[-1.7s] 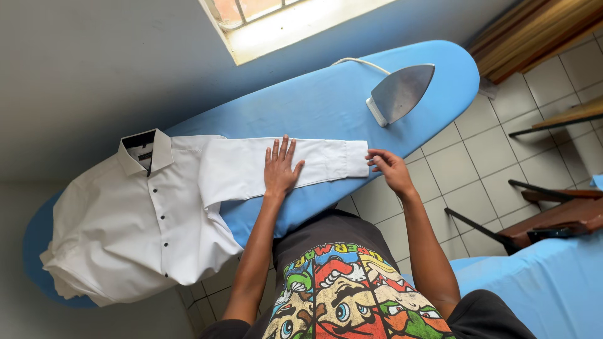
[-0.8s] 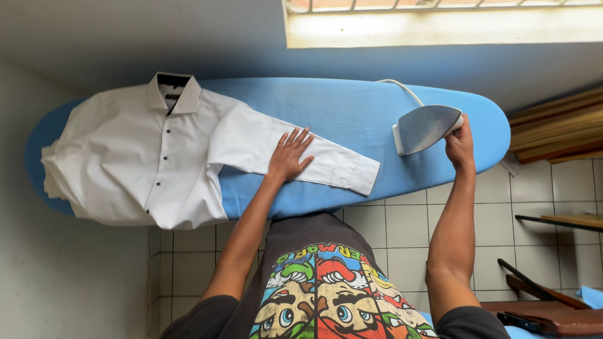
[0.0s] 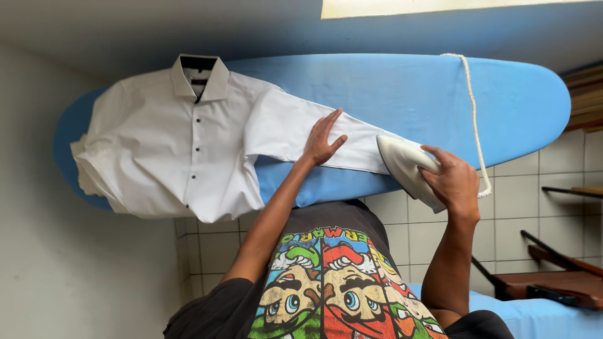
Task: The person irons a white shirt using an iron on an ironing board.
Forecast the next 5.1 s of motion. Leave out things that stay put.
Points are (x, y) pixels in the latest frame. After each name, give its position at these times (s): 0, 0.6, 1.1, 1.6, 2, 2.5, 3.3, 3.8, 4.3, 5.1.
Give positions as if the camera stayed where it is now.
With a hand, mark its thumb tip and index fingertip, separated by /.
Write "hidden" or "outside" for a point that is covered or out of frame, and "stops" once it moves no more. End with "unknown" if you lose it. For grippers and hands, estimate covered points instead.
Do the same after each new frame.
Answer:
white electric iron: (411, 169) (323, 138) (337, 116) (350, 141) (328, 130) (365, 154) (357, 156) (330, 133) (348, 127) (361, 117)
left hand: (347, 138)/(341, 111) (274, 96)/(299, 91) (287, 102)/(304, 100) (303, 112)/(309, 107) (301, 110)/(310, 104) (308, 114)/(312, 104) (314, 125)/(316, 111) (303, 125)/(306, 98) (308, 127)/(306, 100) (316, 133)/(313, 112)
right hand: (421, 166)/(424, 145) (320, 143)/(330, 125) (345, 102)/(362, 96) (354, 130)/(370, 130) (329, 119)/(343, 111) (370, 143)/(386, 134) (368, 144)/(384, 139) (328, 118)/(338, 104) (351, 117)/(359, 103) (353, 110)/(357, 95)

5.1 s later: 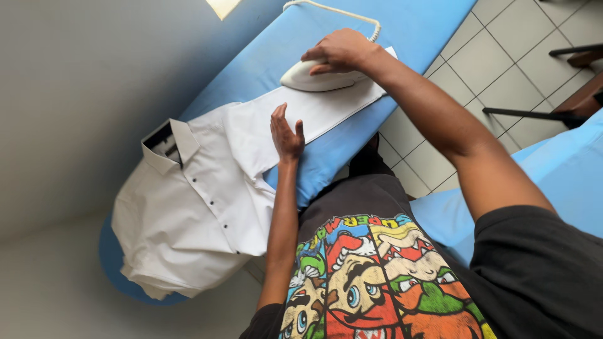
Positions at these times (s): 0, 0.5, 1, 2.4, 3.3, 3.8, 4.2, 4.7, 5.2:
white electric iron: (325, 73) (361, 77) (362, 82) (352, 80) (300, 89) (344, 63) (385, 55) (379, 63) (381, 57)
left hand: (300, 119)/(284, 105) (319, 127)/(298, 113) (331, 120)/(304, 114) (310, 137)/(296, 124) (289, 147)/(302, 134) (293, 138)/(305, 139) (302, 137)/(305, 141) stops
right hand: (313, 74)/(307, 60) (384, 91)/(368, 102) (386, 92)/(374, 106) (347, 99)/(332, 95) (286, 99)/(274, 86) (357, 79)/(343, 83) (386, 79)/(367, 74) (396, 82)/(376, 92) (389, 74)/(368, 86)

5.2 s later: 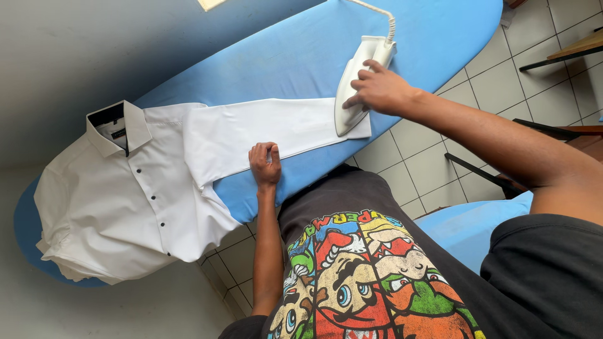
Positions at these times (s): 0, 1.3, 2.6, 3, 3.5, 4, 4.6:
white electric iron: (361, 85) (357, 98) (368, 120) (367, 103) (328, 135) (309, 91) (294, 136)
left hand: (276, 144)/(276, 147) (276, 144)/(273, 144) (272, 141)/(270, 141) (272, 142)/(270, 140) (235, 148)/(250, 141) (230, 149)/(255, 136) (188, 165)/(221, 166)
right hand: (365, 103)/(345, 108) (346, 115)/(332, 108) (354, 129)/(351, 105) (353, 101)/(356, 78) (312, 148)/(311, 127) (295, 85)/(309, 70) (280, 153)/(275, 136)

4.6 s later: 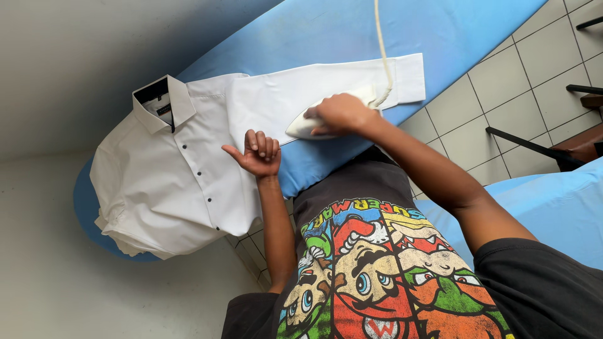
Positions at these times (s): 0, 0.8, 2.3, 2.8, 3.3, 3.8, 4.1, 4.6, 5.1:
white electric iron: (330, 117) (302, 73) (372, 73) (422, 80) (472, 67) (504, 20) outside outside outside
left hand: (222, 148)/(255, 148) (225, 163)/(259, 167) (323, 128)/(303, 109) (326, 136)/(306, 119) (330, 137)/(307, 127) (385, 151)/(356, 138) (398, 146)/(368, 135) (406, 136)/(378, 120) (449, 111)/(434, 81)
right hand: (315, 135)/(309, 117) (284, 68)/(297, 55) (375, 96)/(370, 101) (408, 100)/(389, 102) (439, 75)/(432, 50) (473, 10)/outside outside outside outside

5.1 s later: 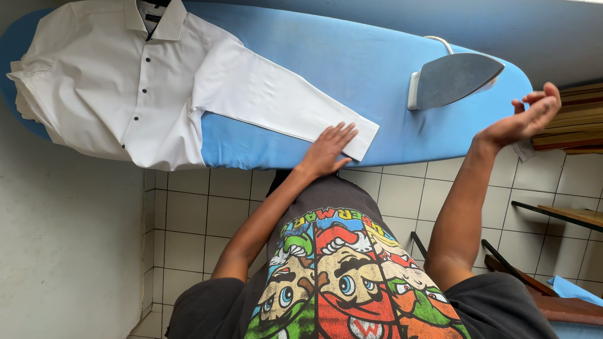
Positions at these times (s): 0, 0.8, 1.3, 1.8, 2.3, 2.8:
white button-up shirt: (153, 90) (153, 89) (142, 89) (139, 91) (141, 89) (145, 92)
left hand: (349, 159)/(353, 129) (308, 113)/(315, 128) (343, 139)/(358, 123) (364, 168)/(374, 150) (304, 132)/(308, 116) (275, 111)/(273, 88)
right hand: (553, 101)/(544, 84) (367, 117)/(357, 117) (363, 115)/(365, 102) (409, 144)/(402, 138) (420, 165)/(420, 169) (399, 199)/(402, 203)

